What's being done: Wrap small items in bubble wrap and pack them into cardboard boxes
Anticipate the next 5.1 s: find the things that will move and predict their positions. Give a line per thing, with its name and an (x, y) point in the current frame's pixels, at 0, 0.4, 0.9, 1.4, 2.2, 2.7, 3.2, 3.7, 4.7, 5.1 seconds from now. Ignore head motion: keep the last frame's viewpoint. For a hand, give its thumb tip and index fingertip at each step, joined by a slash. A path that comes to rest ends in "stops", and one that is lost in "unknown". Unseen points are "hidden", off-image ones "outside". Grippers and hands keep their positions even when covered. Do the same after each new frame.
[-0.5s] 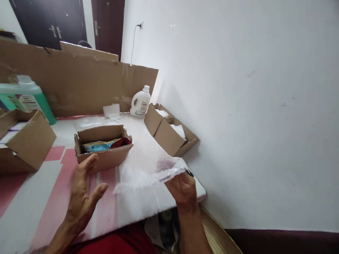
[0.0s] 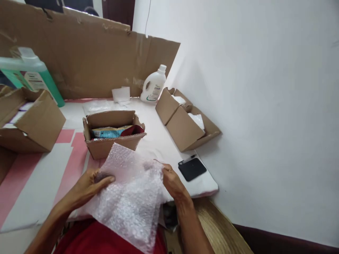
square bubble wrap sheet: (130, 194) (111, 185) (109, 185) (112, 189) (116, 189) (116, 195) (113, 195) (114, 178) (114, 175) (115, 174)
left hand: (115, 176)/(108, 185) (98, 171)/(94, 165) (108, 183)/(109, 164) (114, 183)/(124, 170) (90, 223)/(99, 194) (85, 210)/(99, 197) (86, 209)/(97, 197) (92, 192)/(90, 192) (115, 192)/(114, 172) (101, 190)/(109, 182)
right hand: (155, 167)/(152, 174) (124, 182)/(124, 168) (105, 182)/(111, 161) (121, 189)/(128, 172) (142, 204)/(134, 182) (148, 206)/(134, 189) (139, 192)/(134, 188) (135, 176)/(137, 185) (111, 189)/(120, 165) (125, 182)/(129, 161)

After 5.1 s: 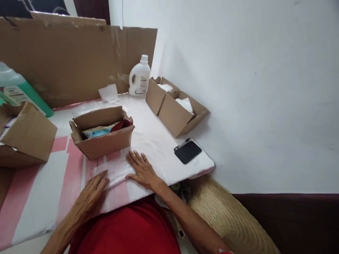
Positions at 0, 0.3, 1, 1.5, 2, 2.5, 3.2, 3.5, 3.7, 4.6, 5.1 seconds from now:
cardboard box with snack packets: (102, 133) (102, 133) (102, 133) (102, 133) (102, 133) (102, 133) (102, 133) (102, 133) (102, 133) (102, 133) (51, 152)
square bubble wrap sheet: (114, 171) (117, 172) (127, 174) (129, 174) (125, 181) (131, 175) (131, 109) (108, 127) (105, 128) (147, 93) (147, 93)
left hand: (102, 189)/(109, 180) (109, 192)/(119, 189) (126, 180)/(127, 172) (125, 175)/(120, 163) (130, 189)/(135, 173) (131, 185)/(131, 168) (101, 155)/(95, 139) (100, 163)/(101, 152) (100, 164)/(101, 152) (89, 156)/(71, 146) (43, 170)/(45, 163)
right hand: (125, 177)/(126, 157) (124, 188)/(125, 163) (137, 178)/(139, 184) (140, 174)/(143, 167) (121, 188)/(127, 164) (129, 186)/(135, 161) (137, 117)/(135, 115) (109, 127)/(110, 128) (104, 129)/(107, 131) (140, 122)/(138, 120) (94, 166)/(98, 145)

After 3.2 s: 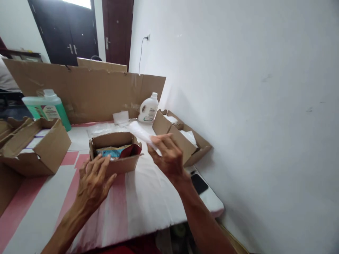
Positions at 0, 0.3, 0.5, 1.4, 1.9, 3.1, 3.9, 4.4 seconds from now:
cardboard box with snack packets: (115, 153) (115, 153) (115, 153) (115, 153) (71, 163) (156, 132) (158, 128) (158, 128)
square bubble wrap sheet: (142, 134) (118, 146) (114, 147) (157, 121) stops
left hand: (112, 173)/(111, 157) (108, 181)/(112, 170) (108, 182)/(113, 171) (98, 172)/(83, 159) (60, 179)/(59, 172) (143, 124)/(144, 126) (150, 138)/(146, 134) (64, 199)/(59, 192)
right hand: (151, 144)/(149, 142) (123, 147)/(122, 149) (117, 149)/(118, 151) (150, 148)/(148, 145) (102, 183)/(110, 163) (158, 152)/(164, 145) (154, 151)/(157, 145) (85, 158)/(84, 153)

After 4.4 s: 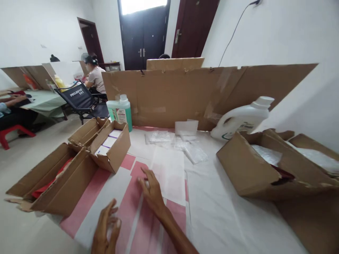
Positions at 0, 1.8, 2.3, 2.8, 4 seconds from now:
cardboard box with white and purple packs: (110, 145) hidden (186, 184) stops
long bubble wrap sheet: (186, 129) (202, 139) (199, 184) outside outside
right hand: (142, 176)/(141, 167) (221, 136)/(220, 130) unknown

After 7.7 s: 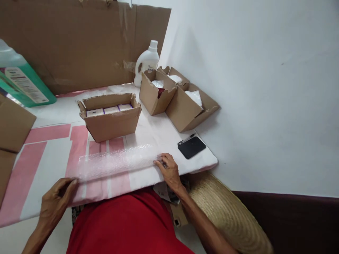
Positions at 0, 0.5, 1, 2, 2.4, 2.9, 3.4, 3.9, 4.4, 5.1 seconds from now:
long bubble wrap sheet: (118, 164) (116, 160) (116, 163) (116, 158) (115, 163) (116, 168) (132, 156) (133, 155) (131, 155) (138, 154)
left hand: (77, 183)/(75, 183) (78, 177)/(76, 179) (111, 176)/(109, 159) (91, 185)/(101, 173) (94, 200)/(98, 184) (97, 183)/(96, 165) (123, 161)/(120, 156) (126, 169)/(128, 158) (123, 175)/(133, 167) (136, 148)/(142, 148)
right hand: (156, 159)/(157, 163) (153, 153)/(157, 160) (95, 190)/(103, 159) (141, 151)/(145, 137) (98, 202)/(99, 185) (112, 184)/(115, 190) (140, 155)/(140, 161) (142, 154)/(143, 154) (136, 155)/(138, 140) (141, 159)/(138, 149)

